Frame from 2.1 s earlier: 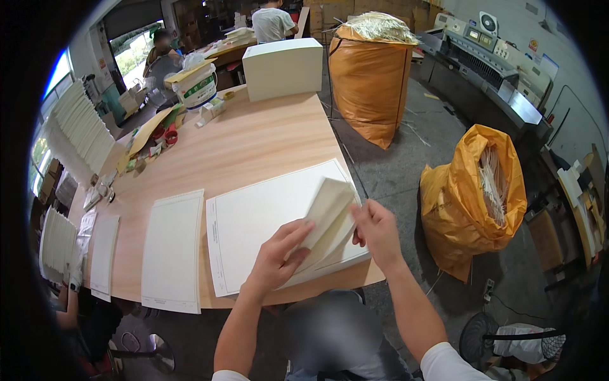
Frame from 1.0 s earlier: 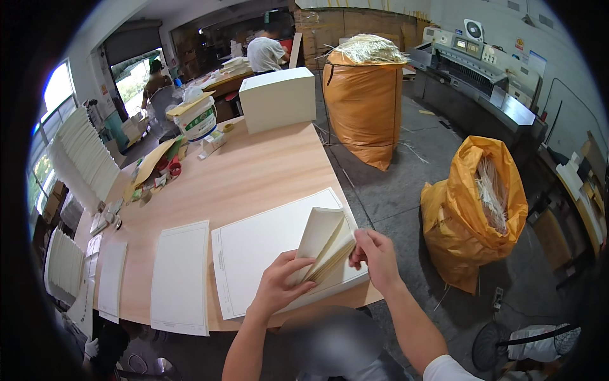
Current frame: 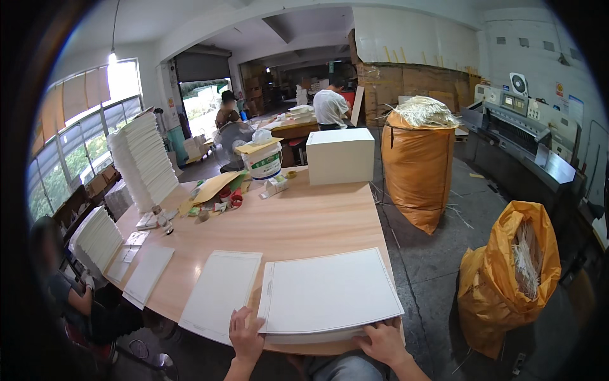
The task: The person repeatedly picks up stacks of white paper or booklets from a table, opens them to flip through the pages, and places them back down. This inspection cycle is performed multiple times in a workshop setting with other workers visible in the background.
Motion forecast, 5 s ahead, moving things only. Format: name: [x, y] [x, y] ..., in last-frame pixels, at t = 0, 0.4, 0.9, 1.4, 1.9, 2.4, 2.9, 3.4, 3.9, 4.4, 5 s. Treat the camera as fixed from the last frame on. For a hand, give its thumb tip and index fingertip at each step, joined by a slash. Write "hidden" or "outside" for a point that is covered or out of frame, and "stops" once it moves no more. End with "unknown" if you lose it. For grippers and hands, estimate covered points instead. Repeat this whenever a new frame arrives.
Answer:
batch of white printed sheets: [328, 291] [335, 305] [275, 294] [223, 288] stops
thick stack of white paper: [328, 310] [328, 310] [328, 310] [328, 310] [328, 310] [329, 295] stops
left hand: [263, 329]/[267, 317] [281, 354]/[277, 349] [248, 339]/[249, 327] [216, 320]/[217, 316] [212, 319]/[218, 315] [259, 326]/[263, 321] [270, 327]/[265, 315] [251, 313]/[269, 302] [268, 320]/[270, 308] [274, 316]/[274, 304] [268, 321]/[269, 311]
right hand: [355, 340]/[362, 331] [359, 337]/[363, 323] [367, 333]/[364, 315] [368, 334]/[365, 317] [363, 335]/[363, 316] [397, 312]/[399, 297] [398, 312]/[398, 299] [403, 311]/[401, 299] [405, 310]/[400, 300] [411, 308]/[401, 299] [403, 310]/[399, 299]

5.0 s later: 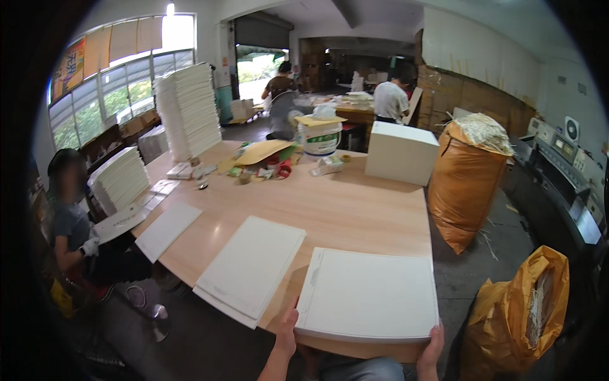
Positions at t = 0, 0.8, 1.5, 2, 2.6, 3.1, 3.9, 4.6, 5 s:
batch of white printed sheets: hidden hidden [406, 300] [419, 298] [419, 296] [422, 297] [414, 300] [396, 308] [384, 318]
left hand: [298, 310]/[300, 298] [375, 316]/[380, 306] [389, 324]/[398, 316] [389, 339]/[398, 312] [391, 332]/[401, 312] [390, 330]/[403, 314] [387, 338]/[400, 316] [304, 348]/[310, 346] [327, 342]/[332, 337]
right hand: [435, 328]/[433, 316] [432, 329]/[431, 319] [432, 316]/[440, 327] [444, 301]/[441, 318] [440, 298]/[437, 315] [439, 298]/[439, 315] [412, 336]/[419, 331] [387, 351]/[393, 340] [395, 346]/[400, 333]

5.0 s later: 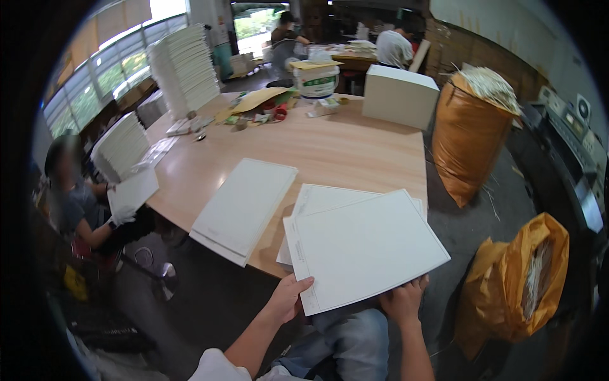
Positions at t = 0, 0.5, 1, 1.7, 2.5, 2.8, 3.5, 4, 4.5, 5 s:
batch of white printed sheets: [364, 250] [234, 190] [242, 206] [242, 203] [181, 177] stops
batch of white printed sheets: hidden hidden hidden hidden hidden hidden [370, 230] [365, 229] stops
left hand: [311, 278]/[318, 273] [217, 239]/[220, 229] [223, 241]/[227, 237] [265, 220]/[251, 210] [233, 205]/[229, 204] [249, 214]/[249, 210] [373, 259]/[382, 253] [378, 277]/[385, 253] [370, 257]/[383, 235] [378, 266]/[385, 245]
right hand: [382, 288]/[388, 274] [385, 288]/[390, 267] [386, 288]/[390, 267] [432, 286]/[430, 279] [433, 292]/[426, 287] [432, 289]/[429, 285] [420, 259]/[424, 275] [430, 238]/[430, 258] [415, 238]/[417, 256] [423, 237]/[422, 256]

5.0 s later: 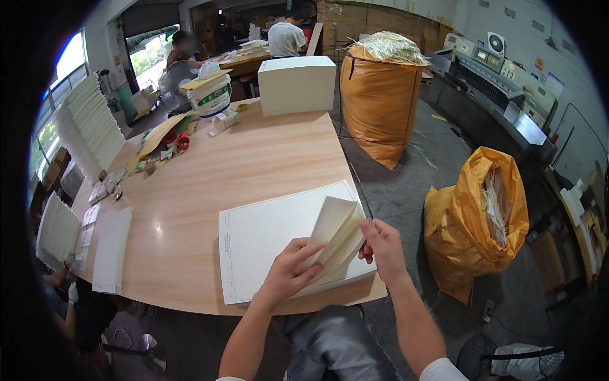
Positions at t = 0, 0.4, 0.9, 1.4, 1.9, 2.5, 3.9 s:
batch of white printed sheets: [290, 238] [289, 240] [291, 238] [296, 235] [292, 238] [303, 256] [186, 257]
left hand: [326, 271]/[323, 247] [327, 277]/[328, 249] [328, 276]/[329, 251] [330, 283]/[337, 263] [232, 288]/[230, 275] [244, 315]/[253, 303] [180, 304]/[193, 305]
right hand: [359, 225]/[366, 244] [363, 220]/[368, 240] [363, 222]/[367, 242] [335, 294]/[335, 278] [326, 293]/[332, 280] [330, 291]/[331, 274] [351, 279]/[364, 253]

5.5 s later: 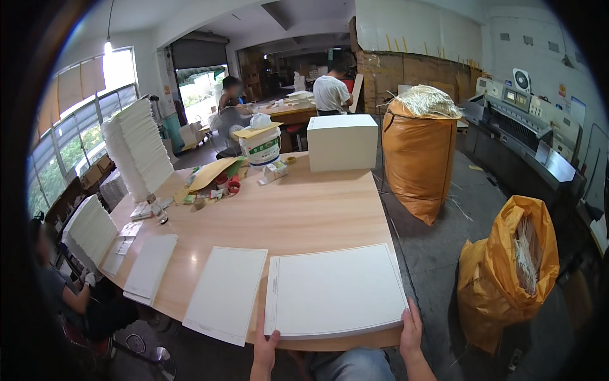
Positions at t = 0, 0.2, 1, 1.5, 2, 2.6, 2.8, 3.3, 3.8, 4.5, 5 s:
left hand: [280, 329]/[266, 310] [292, 335]/[267, 311] [359, 316]/[360, 308] [352, 315]/[359, 304] [357, 328]/[360, 301] [357, 328]/[358, 304] [355, 323]/[357, 300] [357, 326]/[360, 302] [357, 322]/[363, 306] [362, 336]/[380, 317] [274, 337]/[278, 326]
right hand: [408, 310]/[405, 299] [408, 309]/[405, 298] [404, 311]/[407, 303] [398, 296]/[406, 310] [401, 282]/[401, 299] [395, 281]/[398, 298] [392, 280]/[397, 299] [394, 277]/[395, 296] [395, 278]/[396, 295] [365, 340]/[365, 330] [362, 337]/[371, 327]

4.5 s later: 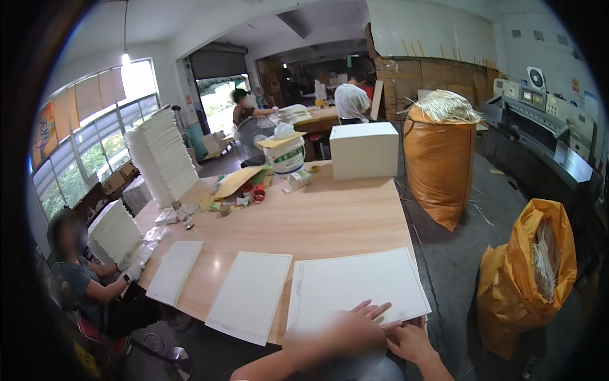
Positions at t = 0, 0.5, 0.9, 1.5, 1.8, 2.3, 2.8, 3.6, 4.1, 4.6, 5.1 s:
batch of white printed sheets: [357, 291] [361, 292] [367, 304] [243, 283] [251, 290] stops
left hand: [381, 338]/[399, 319] [296, 337]/[301, 326] [323, 344]/[333, 339] [240, 323]/[242, 317] [246, 321]/[250, 319] [257, 322]/[257, 329] [380, 315]/[380, 312] [377, 329]/[376, 308] [377, 327]/[383, 305] [375, 324]/[383, 306] [377, 326]/[383, 310]
right hand: [383, 342]/[384, 333] [381, 339]/[390, 330] [387, 337]/[391, 322] [390, 334]/[391, 315] [393, 334]/[393, 315] [429, 315]/[431, 311] [427, 315]/[439, 324] [418, 286]/[421, 302] stops

